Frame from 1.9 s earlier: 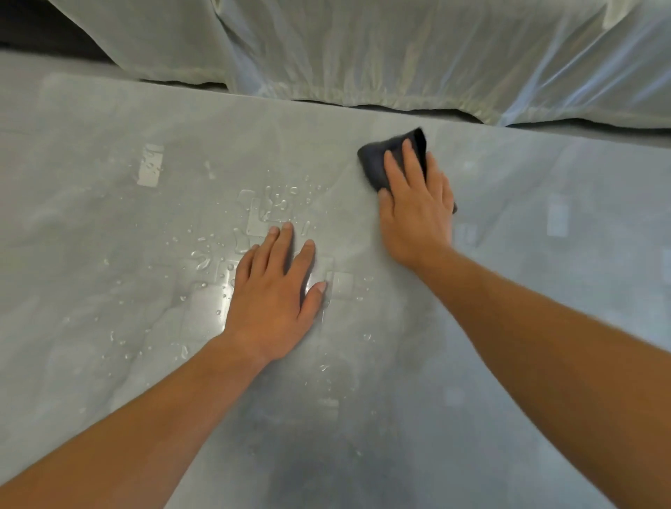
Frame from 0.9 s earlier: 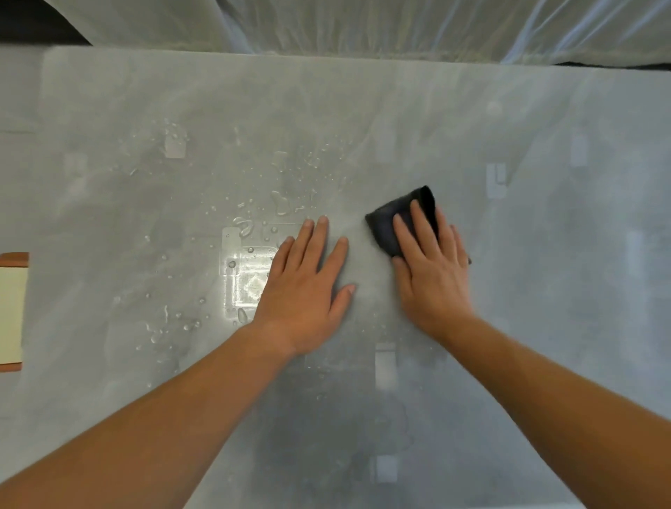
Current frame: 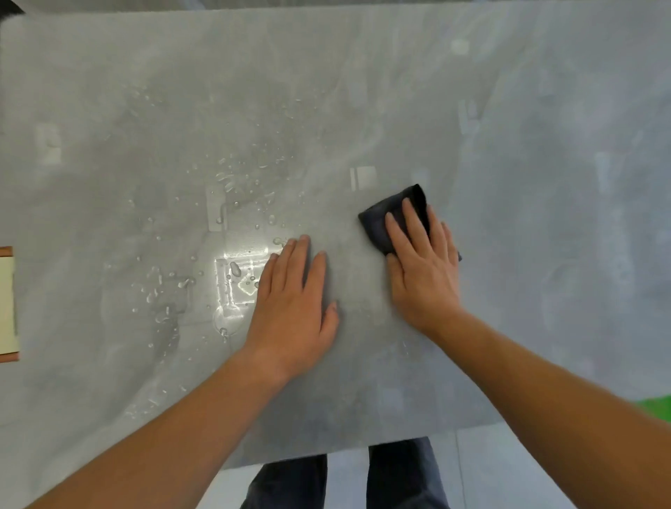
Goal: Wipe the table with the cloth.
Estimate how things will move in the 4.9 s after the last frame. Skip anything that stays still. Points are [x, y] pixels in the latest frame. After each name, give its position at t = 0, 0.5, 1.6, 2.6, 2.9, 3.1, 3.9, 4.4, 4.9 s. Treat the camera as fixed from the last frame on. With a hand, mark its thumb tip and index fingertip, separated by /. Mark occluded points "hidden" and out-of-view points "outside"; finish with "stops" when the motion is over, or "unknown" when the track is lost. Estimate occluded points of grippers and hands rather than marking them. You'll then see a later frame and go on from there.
dark gray folded cloth: [398, 220] [407, 254] [443, 334] [338, 380] [325, 381] [342, 320] [333, 279] [333, 221] [319, 215]
left hand: [335, 296]/[320, 245] [354, 348]/[336, 293] [326, 429]/[317, 378] [273, 421]/[265, 374] [263, 402]/[254, 354] [260, 370]/[251, 323] [256, 349]/[248, 324] [261, 283]/[249, 249] [251, 241]/[241, 217]
right hand: [392, 252]/[392, 214] [403, 286]/[401, 247] [446, 361]/[440, 323] [337, 412]/[329, 371] [320, 414]/[317, 374] [332, 351]/[335, 307] [326, 312]/[327, 271] [331, 255]/[326, 214] [321, 247]/[312, 208]

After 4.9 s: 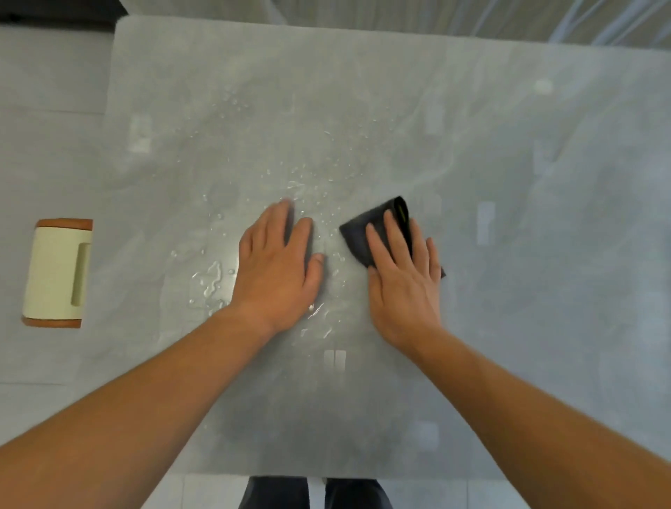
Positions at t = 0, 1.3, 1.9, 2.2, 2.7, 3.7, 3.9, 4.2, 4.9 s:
dark gray folded cloth: [381, 233] [410, 78] [360, 44] [360, 41] [354, 72] [352, 154] [337, 226] [353, 197] [329, 288]
left hand: [315, 250]/[306, 224] [318, 161]/[312, 132] [318, 160]/[311, 126] [318, 161]/[312, 124] [302, 176]/[286, 135] [281, 201]/[276, 167] [283, 247]/[276, 209] [280, 251]/[275, 216] [267, 281]/[261, 237]
right hand: [378, 265]/[374, 225] [397, 101]/[406, 66] [351, 77]/[350, 41] [358, 69]/[353, 35] [353, 102]/[345, 67] [353, 191]/[345, 153] [346, 262]/[329, 223] [349, 229]/[347, 193] [334, 322]/[324, 285]

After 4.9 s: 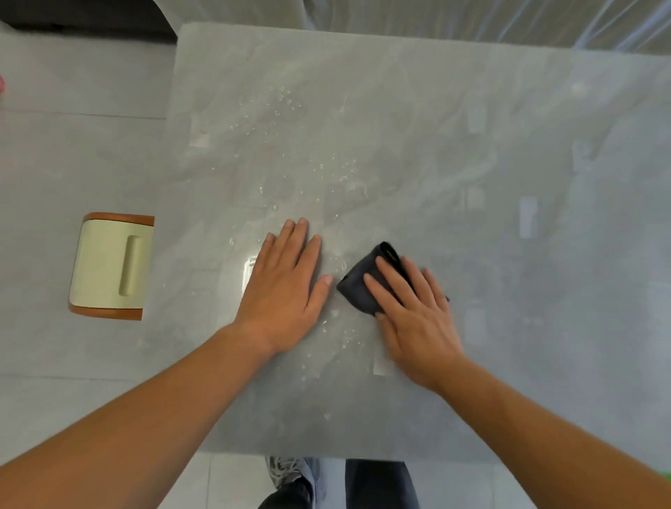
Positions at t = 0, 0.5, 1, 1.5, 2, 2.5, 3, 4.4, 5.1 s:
dark gray folded cloth: [377, 279] [376, 313] [363, 337] [387, 350] [400, 363] [343, 357] [329, 314] [353, 168] [320, 160]
left hand: [326, 270]/[315, 229] [307, 352]/[303, 301] [303, 366]/[302, 311] [299, 413]/[294, 363] [296, 413]/[294, 365] [249, 399]/[246, 346] [230, 348]/[224, 303] [256, 193]/[248, 168] [245, 160]/[239, 134]
right hand: [383, 312]/[372, 276] [377, 343]/[372, 307] [361, 372]/[359, 331] [382, 385]/[380, 343] [396, 398]/[394, 355] [340, 391]/[340, 350] [315, 343]/[326, 300] [348, 200]/[348, 162] [316, 190]/[316, 158]

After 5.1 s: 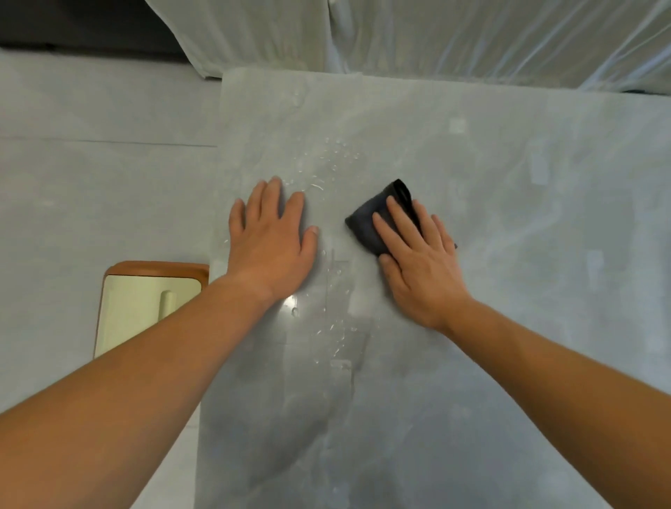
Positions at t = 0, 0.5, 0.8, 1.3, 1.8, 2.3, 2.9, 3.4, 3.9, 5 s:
dark gray folded cloth: [387, 218] [375, 145] [390, 86] [356, 90] [352, 159] [348, 235] [369, 253] [370, 291] [377, 338] [337, 480]
left hand: [309, 223]/[296, 191] [302, 228]/[293, 187] [303, 229]/[295, 191] [301, 227]/[294, 190] [302, 222]/[295, 188] [301, 274]/[285, 235] [295, 283]/[282, 242] [290, 384]/[268, 336] [282, 424]/[264, 372] [263, 486]/[260, 423]
right hand: [385, 252]/[380, 215] [371, 178]/[370, 142] [377, 109]/[387, 74] [345, 118]/[350, 82] [351, 193]/[347, 156] [353, 270]/[343, 235] [372, 288]/[366, 249] [371, 329]/[368, 287] [373, 374]/[374, 332] outside/[334, 472]

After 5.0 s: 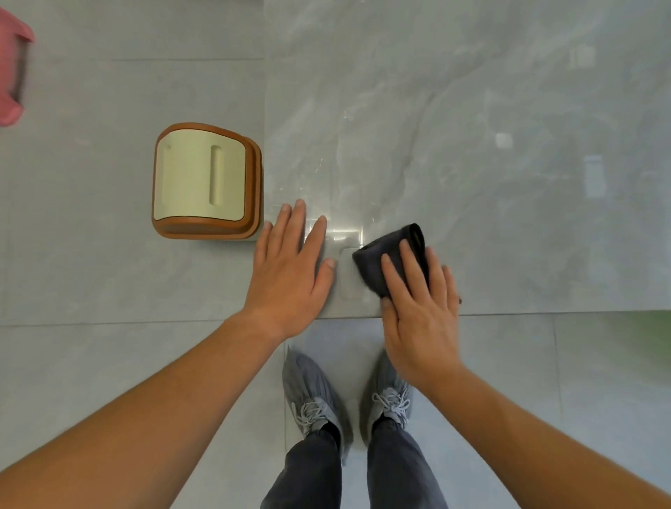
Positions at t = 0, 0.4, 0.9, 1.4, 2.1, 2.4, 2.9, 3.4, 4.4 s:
dark gray folded cloth: [394, 260] [415, 182] [368, 120] [385, 18] outside outside outside outside outside
left hand: [329, 254]/[319, 214] [323, 253]/[318, 214] [306, 201]/[295, 162] [313, 86]/[292, 47] [330, 27]/outside [326, 33]/[306, 2] [323, 33]/[305, 3] [332, 65]/[316, 33] [331, 103]/[319, 66]
right hand: [390, 296]/[390, 255] [401, 213]/[410, 174] [364, 154]/[363, 117] [378, 49]/[381, 12] outside outside outside outside outside

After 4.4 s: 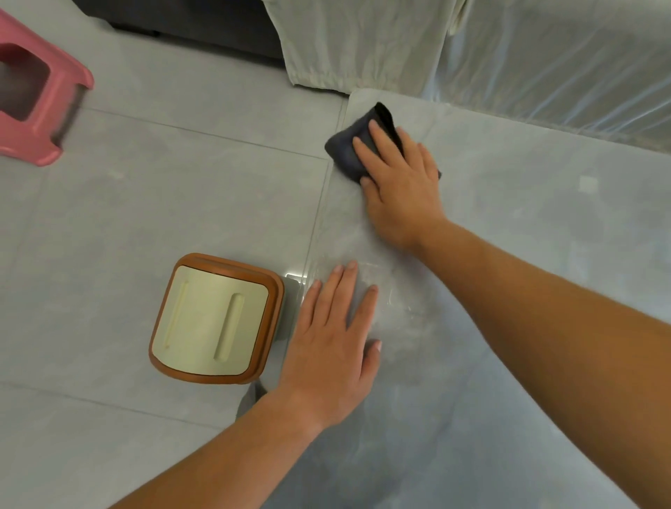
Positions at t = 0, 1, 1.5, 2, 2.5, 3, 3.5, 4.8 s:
dark gray folded cloth: [368, 144] [405, 250] [392, 290] [346, 288] [373, 260] [437, 280] [377, 281] [408, 369]
left hand: [373, 337]/[368, 286] [366, 372]/[360, 316] [360, 398]/[353, 340] [364, 417]/[357, 358] [360, 431]/[358, 369] [361, 430]/[358, 368] [345, 465]/[341, 401] [325, 506]/[329, 438]
right hand: [365, 177]/[357, 138] [407, 289]/[399, 250] [396, 329]/[385, 290] [366, 319]/[332, 290] [392, 294]/[367, 259] [441, 316]/[429, 275] [378, 317]/[368, 276] [416, 412]/[401, 364]

